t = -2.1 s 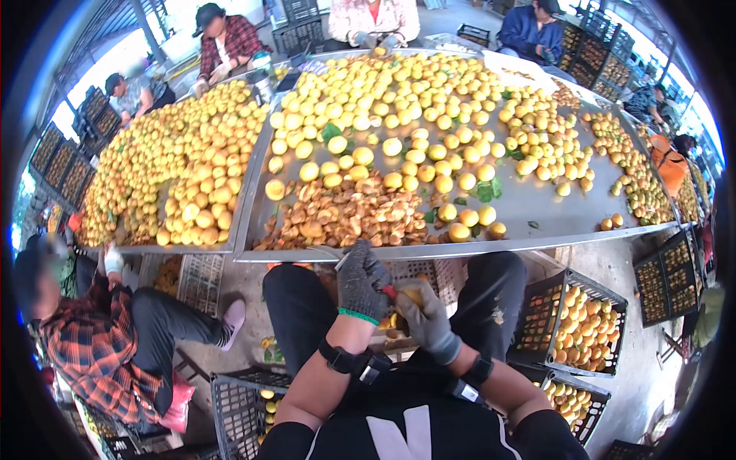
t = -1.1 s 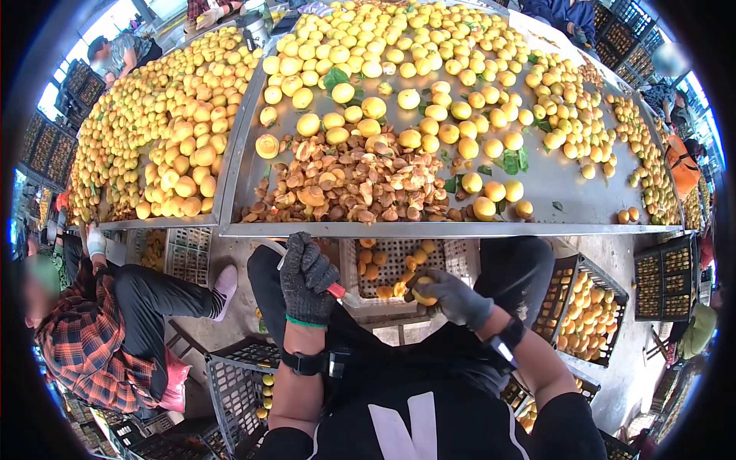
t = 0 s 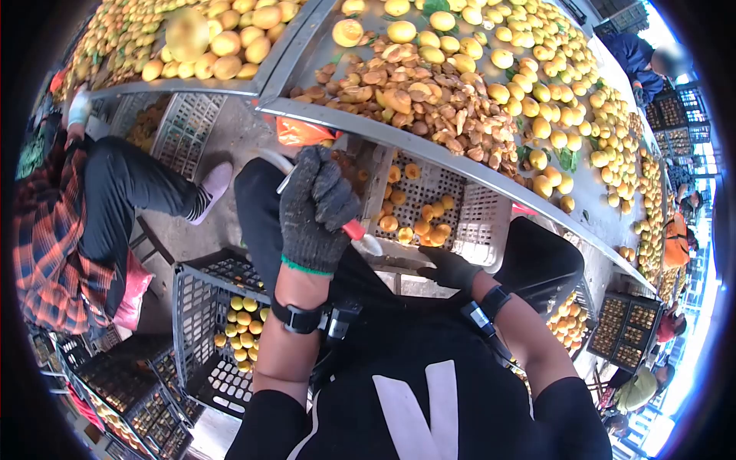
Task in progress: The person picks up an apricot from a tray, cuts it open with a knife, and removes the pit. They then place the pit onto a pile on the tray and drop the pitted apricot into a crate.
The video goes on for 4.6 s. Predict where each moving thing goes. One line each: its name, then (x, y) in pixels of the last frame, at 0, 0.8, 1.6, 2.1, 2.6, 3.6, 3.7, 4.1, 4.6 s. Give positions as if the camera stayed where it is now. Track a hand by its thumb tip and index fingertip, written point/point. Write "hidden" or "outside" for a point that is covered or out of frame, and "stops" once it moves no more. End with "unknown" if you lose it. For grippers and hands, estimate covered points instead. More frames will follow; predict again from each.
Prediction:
red-handled curved pitting knife: (322, 202) (417, 211) (459, 161) hidden hidden (507, 264) (509, 279) (490, 299) (478, 299)
yellow-orange apricot: hidden hidden (566, 97) (568, 157) (546, 289) (567, 282) (554, 292) (527, 300) (519, 300)
left hand: (304, 158)/(322, 156) (408, 166)/(428, 168) (471, 175)/(476, 175) (488, 225)/(476, 216) (494, 300)/(497, 292) (511, 296)/(512, 270) (518, 307)/(514, 284) (492, 320)/(498, 294) (480, 311)/(486, 279)
right hand: (419, 273)/(424, 251) (580, 158)/(582, 152) (563, 105)/(569, 92) (535, 255)/(518, 226) (550, 294)/(540, 274) (568, 296)/(565, 258) (555, 312)/(551, 269) (512, 331)/(520, 279) (499, 320)/(518, 282)

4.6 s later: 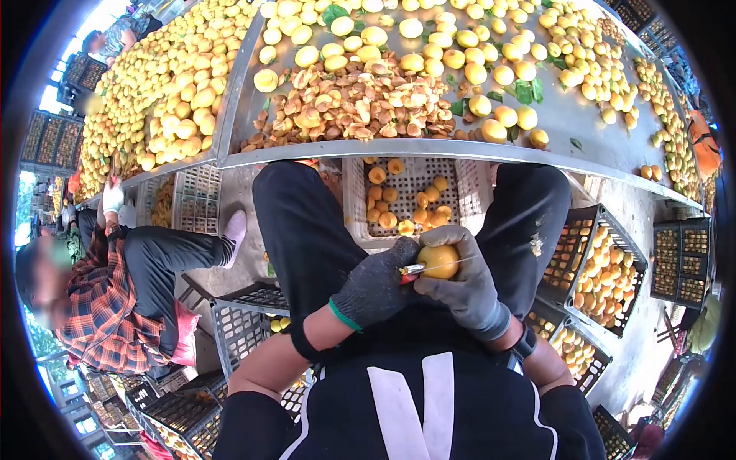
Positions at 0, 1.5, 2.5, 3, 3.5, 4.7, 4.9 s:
red-handled curved pitting knife: (414, 270) (398, 183) (414, 271) (415, 258) (428, 240) (418, 225) (411, 237)
yellow-orange apricot: (438, 261) (477, 216) (473, 244) (466, 248) (458, 218) (448, 204) (439, 213)
left hand: (420, 282)/(418, 248) (424, 229)/(422, 212) (413, 282)/(407, 259) (408, 259)/(415, 238) (436, 273)/(421, 250) (413, 239)/(405, 217) (407, 248)/(400, 231)
right hand: (417, 287)/(430, 242) (493, 220)/(479, 187) (453, 284)/(467, 224) (435, 273)/(459, 220) (470, 228)/(450, 185) (462, 212)/(439, 181) (446, 225)/(439, 190)

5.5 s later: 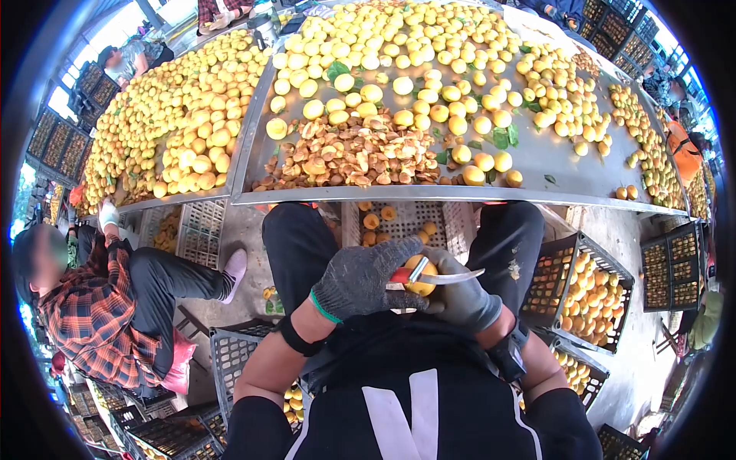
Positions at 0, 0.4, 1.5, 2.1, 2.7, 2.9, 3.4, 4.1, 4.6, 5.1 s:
red-handled curved pitting knife: (415, 276) (421, 283) (425, 296) (405, 229) (393, 213) (380, 209) (411, 263) (418, 282) (381, 214) (349, 198)
yellow-orange apricot: (420, 275) (418, 288) (426, 299) (420, 254) (420, 252) (411, 250) hidden hidden (415, 242) (401, 230)
left hand: (419, 307)/(414, 246) (428, 314)/(428, 256) (426, 306)/(424, 276) (429, 252)/(406, 231) (416, 226)/(411, 225) (402, 222)/(396, 222) (427, 269)/(424, 243) (421, 282)/(420, 252) (407, 222)/(404, 216) (366, 210)/(383, 209)
right hand: (425, 266)/(408, 262) (408, 300)/(406, 271) (408, 284)/(403, 267) (417, 260)/(420, 229) (434, 229)/(431, 220) (419, 227)/(414, 218) (413, 242)/(414, 228) (401, 282)/(396, 246) (426, 222)/(423, 224) (433, 215)/(421, 209)

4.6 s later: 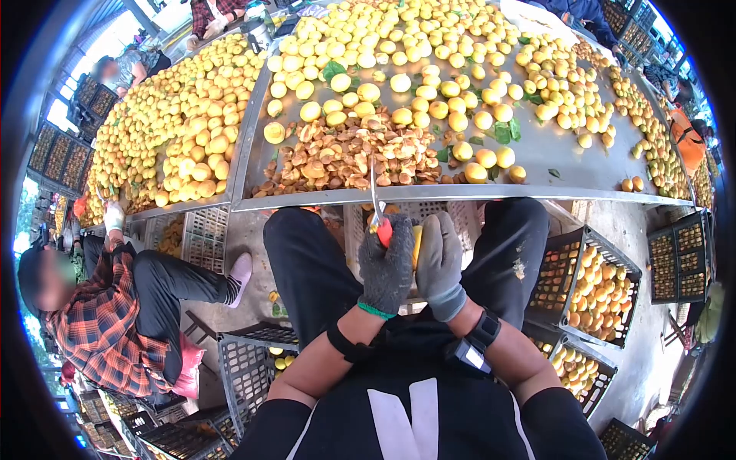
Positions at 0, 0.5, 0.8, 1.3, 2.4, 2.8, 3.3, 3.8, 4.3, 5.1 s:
red-handled curved pitting knife: (379, 219) (347, 202) (371, 206) (402, 202) (346, 193) (349, 219) (327, 222) (345, 230) (357, 258) (347, 212)
yellow-orange apricot: (415, 246) (402, 233) (403, 238) hidden (406, 292) (409, 296) (420, 275) (414, 291) (425, 328) (426, 274)
left hand: (406, 227)/(403, 220) (365, 214)/(382, 212) (397, 222)/(399, 216) (413, 197)/(405, 190) (377, 202)/(378, 213) (379, 239)/(390, 249) (347, 206)/(368, 218) (369, 226)/(386, 239) (382, 282)/(422, 246) (367, 197)/(371, 208)
right hand: (426, 225)/(423, 227) (434, 217)/(422, 211) (413, 234)/(402, 220) (414, 195)/(406, 190) (406, 260)/(378, 283) (401, 275)/(386, 276) (411, 286)/(408, 260) (406, 297)/(405, 282) (422, 312)/(401, 309) (415, 287)/(408, 260)

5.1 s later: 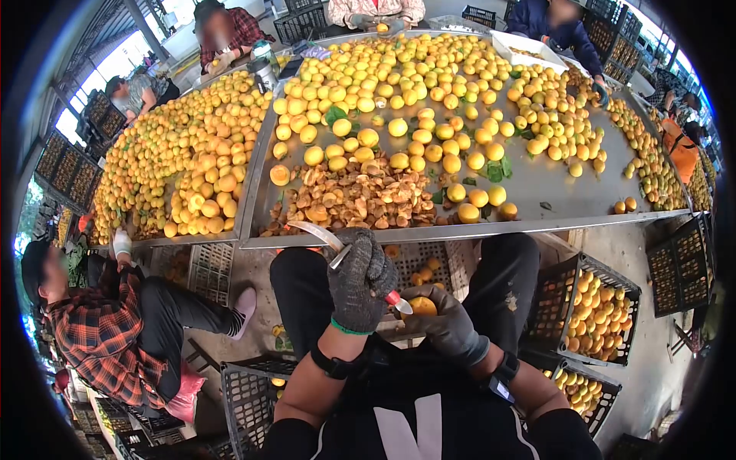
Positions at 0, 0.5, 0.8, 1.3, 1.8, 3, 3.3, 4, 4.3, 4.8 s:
red-handled curved pitting knife: (347, 255) (354, 278) (359, 284) (351, 275) (352, 266) (378, 271) (373, 268) (332, 257) (342, 266) (351, 260)
yellow-orange apricot: (420, 309) (417, 323) (415, 326) (415, 330) (415, 339) (415, 339) (413, 340) (427, 272) (431, 225) (422, 212)
left hand: (365, 242)/(368, 252) (375, 268)/(376, 262) (386, 280)/(383, 268) (373, 266)/(377, 271) (371, 254)/(382, 262) (400, 267)/(407, 262) (393, 262)/(398, 268) (338, 242)/(344, 255) (349, 255)/(353, 261) (364, 253)/(364, 250)
right hand: (410, 321)/(404, 297) (411, 327)/(404, 308) (410, 331)/(404, 311) (405, 337)/(407, 318) (409, 347)/(407, 328) (412, 338)/(402, 327) (407, 355)/(409, 322) (425, 267)/(426, 253) (422, 225)/(430, 210) (422, 201)/(422, 198)

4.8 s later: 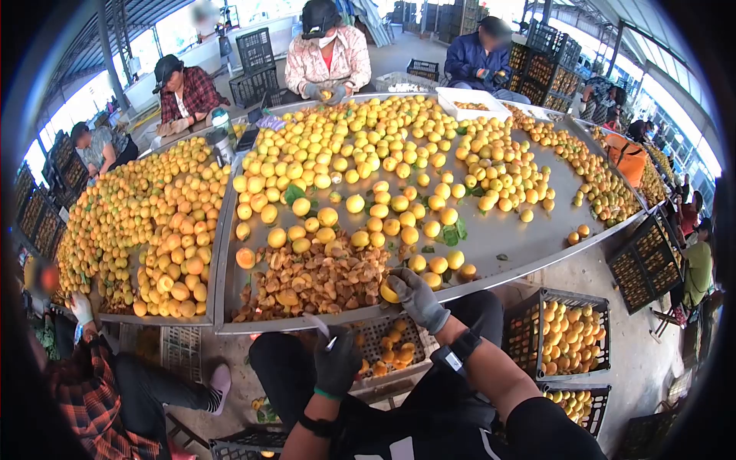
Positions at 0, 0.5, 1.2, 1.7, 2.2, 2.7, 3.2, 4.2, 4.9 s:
red-handled curved pitting knife: (331, 343) (349, 306) (320, 350) (333, 349) (351, 353) (367, 356) (379, 342) (393, 382) (402, 381)
greenish-yellow apricot: hidden hidden hidden hidden hidden (417, 195) (404, 335) (413, 377) (413, 384)
left hand: (342, 336)/(342, 332) (367, 299)/(358, 291) (335, 341)/(334, 339) (345, 341)/(348, 340) (353, 337)/(361, 335) (361, 346)/(366, 348) (381, 349)/(377, 341) (386, 389)/(386, 373) (388, 390)/(392, 376)
right hand: (390, 283)/(389, 278) (392, 295)/(396, 289) (395, 333)/(390, 335) (422, 247)/(421, 240) (438, 213)/(439, 184) (416, 200)/(421, 187) (408, 337)/(393, 314) (410, 393)/(407, 366) (414, 393)/(408, 369)

